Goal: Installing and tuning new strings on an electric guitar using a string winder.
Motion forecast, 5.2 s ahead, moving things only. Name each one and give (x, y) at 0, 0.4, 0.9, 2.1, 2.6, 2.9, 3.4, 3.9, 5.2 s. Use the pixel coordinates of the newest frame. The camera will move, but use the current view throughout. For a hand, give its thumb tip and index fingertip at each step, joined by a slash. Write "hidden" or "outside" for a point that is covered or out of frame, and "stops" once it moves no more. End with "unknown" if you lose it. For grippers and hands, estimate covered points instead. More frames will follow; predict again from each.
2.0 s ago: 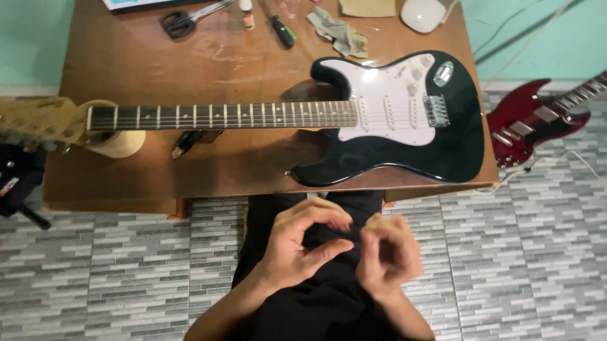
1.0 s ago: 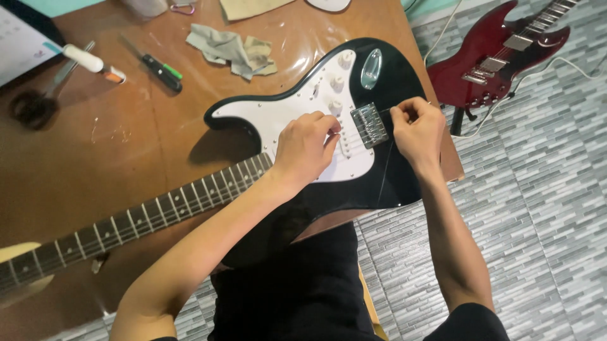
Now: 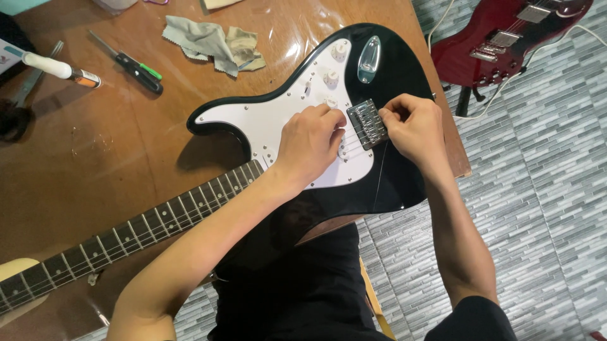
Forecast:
thin steel guitar string: (383, 159) (388, 157) (391, 156) (381, 158) (383, 156) (382, 158) (378, 130) (376, 103) (208, 179)
left hand: (338, 131)/(342, 125) (342, 125)/(347, 119) (351, 118)/(359, 109) (351, 116)/(360, 110) (354, 114)/(363, 110) (359, 115)/(363, 121) (358, 116)/(360, 121) (356, 112)/(358, 114) unknown
right hand: (386, 110)/(383, 112) (385, 111)/(378, 113) (386, 111)/(378, 112) (378, 119)/(378, 116) (380, 116)/(380, 120) (381, 116)/(379, 118) (376, 134)/(383, 115) (387, 104)/(383, 97) (391, 105)/(384, 98)

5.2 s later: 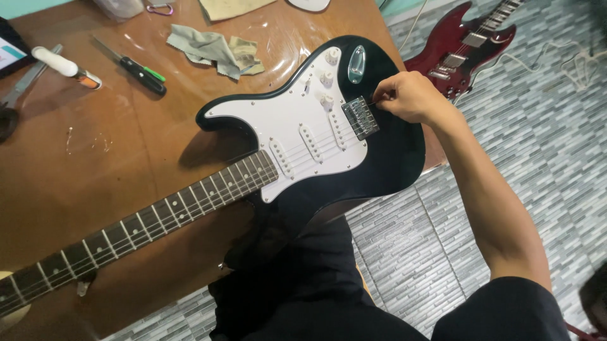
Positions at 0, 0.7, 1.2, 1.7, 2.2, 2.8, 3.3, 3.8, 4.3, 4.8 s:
thin steel guitar string: (213, 178) (206, 179) (207, 175) (138, 209) (32, 262) outside outside outside outside outside
right hand: (379, 104)/(372, 99) (367, 107)/(363, 102) (371, 107)/(367, 106) (304, 96)/(298, 85) (233, 154)/(225, 151) outside outside outside outside outside

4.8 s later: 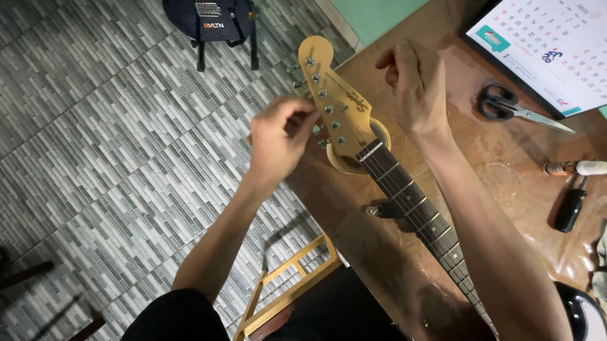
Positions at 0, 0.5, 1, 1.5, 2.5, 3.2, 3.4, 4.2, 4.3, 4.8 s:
thin steel guitar string: (365, 64) (341, 73) (340, 80) (361, 115) (359, 107) (355, 102) (348, 101) (334, 60) (331, 59) (329, 73)
left hand: (314, 111)/(315, 111) (332, 88)/(339, 54) (331, 78)/(335, 77) (337, 105)/(336, 121) (337, 80)/(338, 96) (324, 63)/(333, 78) (306, 38)/(309, 59) (320, 52)/(328, 61) (324, 57)/(328, 58) (319, 76)/(322, 71)
right hand: (402, 46)/(383, 76) (356, 68)/(343, 90) (353, 80)/(342, 84) (376, 117)/(368, 124) (363, 116)/(351, 120) (371, 120)/(353, 122) (375, 122)/(352, 124) (342, 62)/(332, 54) (334, 62)/(330, 49) (341, 73)/(340, 82)

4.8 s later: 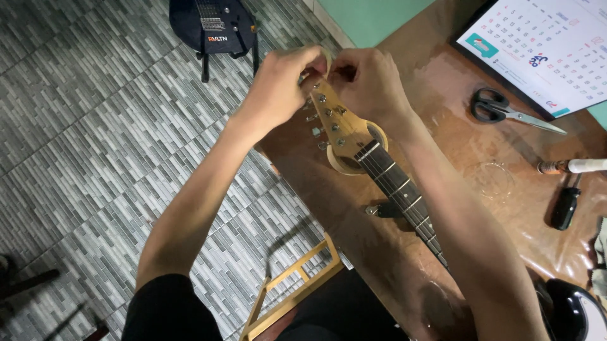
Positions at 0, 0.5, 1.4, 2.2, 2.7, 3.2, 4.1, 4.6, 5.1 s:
thin steel guitar string: (327, 78) (327, 80) (324, 82) (320, 84) (317, 84) (332, 86) (346, 114) (349, 111) (339, 102)
left hand: (319, 81)/(321, 75) (313, 85)/(316, 77) (318, 86)/(314, 79) (316, 84)/(314, 81) (312, 85)/(311, 68) (314, 89)/(307, 78) (286, 66)/(275, 63) (284, 66)/(275, 62) (284, 77)/(277, 75)
right hand: (339, 78)/(338, 85) (331, 75)/(333, 83) (330, 79)/(331, 90) (325, 84)/(324, 94) (320, 85)/(316, 85) (348, 82)/(341, 80) (377, 149)/(371, 141) (385, 148)/(385, 141) (355, 120)/(350, 118)

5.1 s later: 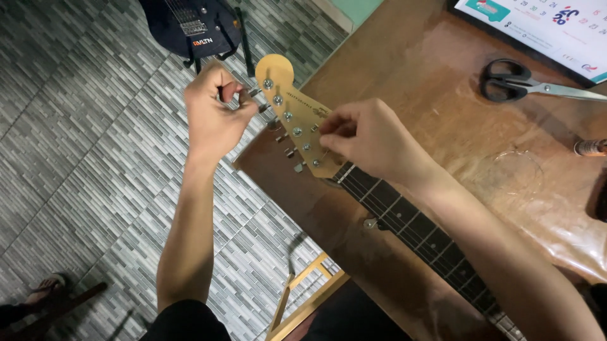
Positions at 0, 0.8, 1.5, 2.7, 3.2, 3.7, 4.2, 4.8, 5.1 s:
thin steel guitar string: (303, 120) (303, 119) (303, 119) (304, 122) (302, 119) (301, 120) (309, 127) (316, 133) (316, 133)
left hand: (241, 98)/(226, 102) (242, 95)/(228, 98) (249, 96)/(233, 99) (248, 95)/(236, 96) (248, 94)/(236, 96) (239, 88)/(227, 94) (243, 82)/(226, 92) stops
right hand: (321, 141)/(317, 138) (325, 133)/(317, 132) (334, 135)/(321, 131) (330, 131)/(319, 128) (331, 139)/(315, 134) (334, 138)/(317, 131) (341, 158)/(330, 142) (376, 185)/(371, 180) (378, 181)/(369, 175)

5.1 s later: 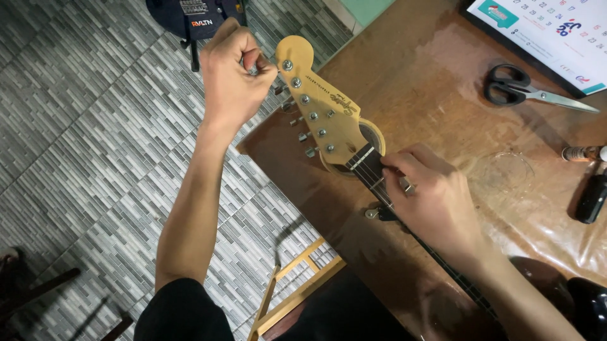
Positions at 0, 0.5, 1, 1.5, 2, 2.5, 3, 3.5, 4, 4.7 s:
black string winder: (385, 214) (385, 214) (385, 214) (385, 214) (385, 214) (385, 214) (385, 214) (385, 214) (324, 168) (243, 108)
left hand: (256, 60)/(245, 69) (254, 65)/(244, 71) (251, 78)/(235, 83) (252, 83)/(240, 87) (252, 80)/(240, 85) (255, 78)/(243, 86) (261, 87)/(249, 85) (320, 201)/(319, 199) (405, 226)/(405, 228) (249, 117)/(240, 106)
right hand: (392, 168)/(383, 163) (378, 175)/(377, 157) (359, 190)/(364, 147) (357, 198)/(373, 138) (378, 219)/(389, 170) (384, 210)/(386, 164) (387, 206)/(387, 165) (380, 211)/(385, 165) (390, 220)/(385, 173) (395, 221)/(391, 176)

